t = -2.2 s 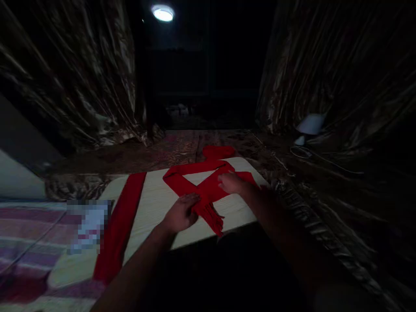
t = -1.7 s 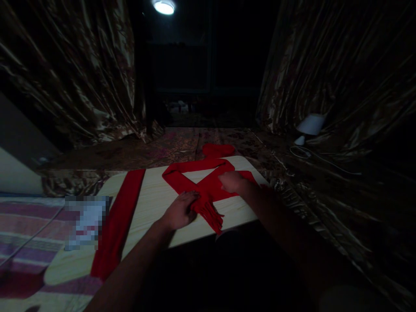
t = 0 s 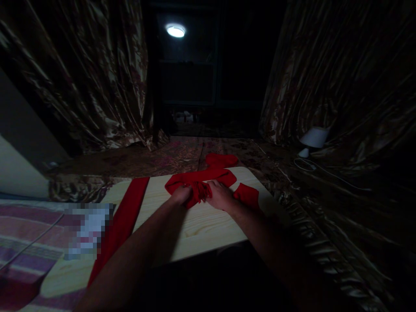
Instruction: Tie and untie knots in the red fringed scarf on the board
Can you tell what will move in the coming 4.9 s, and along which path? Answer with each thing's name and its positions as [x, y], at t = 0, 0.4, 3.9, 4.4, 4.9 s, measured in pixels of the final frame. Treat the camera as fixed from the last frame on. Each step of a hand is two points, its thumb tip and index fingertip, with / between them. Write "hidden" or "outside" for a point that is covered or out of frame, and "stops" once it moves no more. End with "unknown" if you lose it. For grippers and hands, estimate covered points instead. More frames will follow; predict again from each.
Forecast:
red fringed scarf: [200, 187] [200, 187] [198, 196] stops
left hand: [192, 185]/[194, 189] [204, 199]/[202, 190] [190, 202]/[192, 189] [189, 202]/[193, 188] [189, 194]/[193, 188]
right hand: [208, 195]/[207, 184] [206, 187]/[204, 185] [191, 183]/[195, 185] [190, 188]/[191, 189] [190, 180]/[190, 182]

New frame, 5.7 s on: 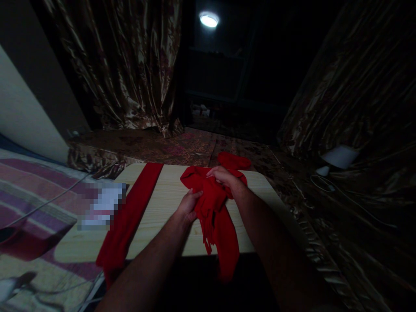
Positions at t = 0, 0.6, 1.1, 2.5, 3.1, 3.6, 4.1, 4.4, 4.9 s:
left hand: [206, 193]/[206, 185] [205, 194]/[205, 187] [205, 193]/[202, 187] [207, 197]/[204, 191] [201, 187]/[208, 185] [204, 189]/[205, 184] [197, 191]/[192, 180] [210, 205]/[211, 197] [213, 196]/[209, 195]
right hand: [212, 175]/[207, 174] [211, 177]/[208, 175] [214, 173]/[212, 169] [215, 144]/[215, 142] [217, 167]/[217, 161] [204, 192]/[207, 188] [257, 154]/[260, 150] [240, 161]/[240, 166] [211, 189]/[209, 184]

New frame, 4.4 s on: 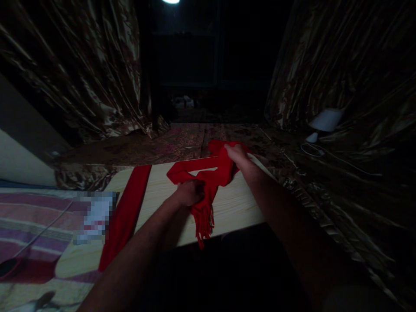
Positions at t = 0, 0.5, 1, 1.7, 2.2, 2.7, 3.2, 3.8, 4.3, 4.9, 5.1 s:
red fringed scarf: [207, 184] [202, 188] [202, 190] [201, 185] [200, 189] [201, 185] [199, 191] [199, 190] [197, 187] stops
left hand: [202, 194]/[203, 187] [202, 185]/[198, 185] [193, 195]/[195, 193] [193, 193]/[195, 191] [194, 188]/[196, 186] [193, 188]/[194, 186] [195, 180]/[192, 179] [202, 212]/[201, 206] [206, 209]/[204, 200] [204, 210]/[204, 201] [200, 210]/[203, 211]
right hand: [225, 146]/[226, 150] [200, 179]/[198, 174] [201, 187]/[200, 186] [204, 213]/[196, 218] [201, 186]/[196, 179] [207, 165]/[205, 161] [191, 187]/[194, 189] [193, 185]/[195, 188] [191, 183]/[192, 185] [195, 179]/[198, 184] [196, 174]/[198, 179]

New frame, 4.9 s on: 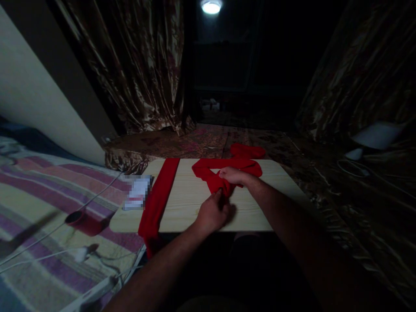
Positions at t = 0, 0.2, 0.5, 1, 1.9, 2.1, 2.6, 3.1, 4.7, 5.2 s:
left hand: [226, 205]/[226, 197] [223, 204]/[225, 206] [223, 196]/[218, 187] [208, 215]/[203, 213] [208, 183]/[209, 182] [218, 180]/[220, 178] [221, 168]/[219, 174] unknown
right hand: [219, 177]/[221, 181] [221, 172]/[221, 177] [220, 179]/[221, 183] [222, 174]/[223, 177] [232, 176]/[234, 177] [230, 178]/[232, 179] [226, 177]/[224, 172] [225, 176]/[219, 172] [226, 178]/[224, 176] [229, 181]/[222, 183]

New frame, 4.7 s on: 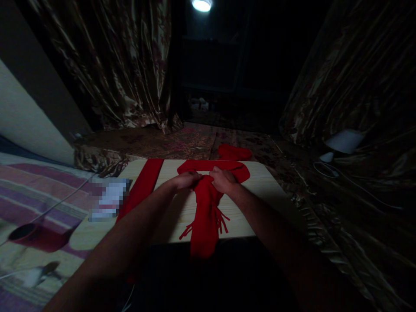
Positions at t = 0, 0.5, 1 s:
left hand: [206, 176]/[200, 182] [204, 183]/[202, 180] [206, 185]/[206, 184]
right hand: [212, 180]/[210, 179] [216, 184]/[208, 186] [208, 192]/[206, 188]

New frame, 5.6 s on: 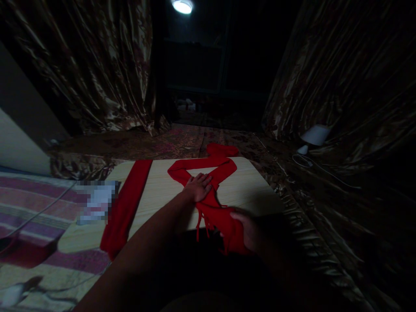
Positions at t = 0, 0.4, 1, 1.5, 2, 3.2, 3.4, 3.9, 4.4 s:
red fringed scarf: [209, 192] [210, 193] [209, 187] [205, 184] stops
left hand: [211, 185]/[211, 177] [211, 185]/[210, 177] [212, 182]/[210, 173] [194, 177]/[194, 171] [192, 180]/[193, 178] [193, 179]/[194, 177] [192, 179]/[193, 179] [190, 176]/[189, 176] [187, 172]/[187, 171]
right hand: [230, 218]/[224, 211] [248, 231]/[236, 227] [229, 184]/[221, 177] [225, 188]/[222, 185] [209, 179]/[209, 178] [198, 174]/[193, 175] [197, 175]/[193, 177] [205, 169]/[202, 170] [221, 168]/[222, 166]

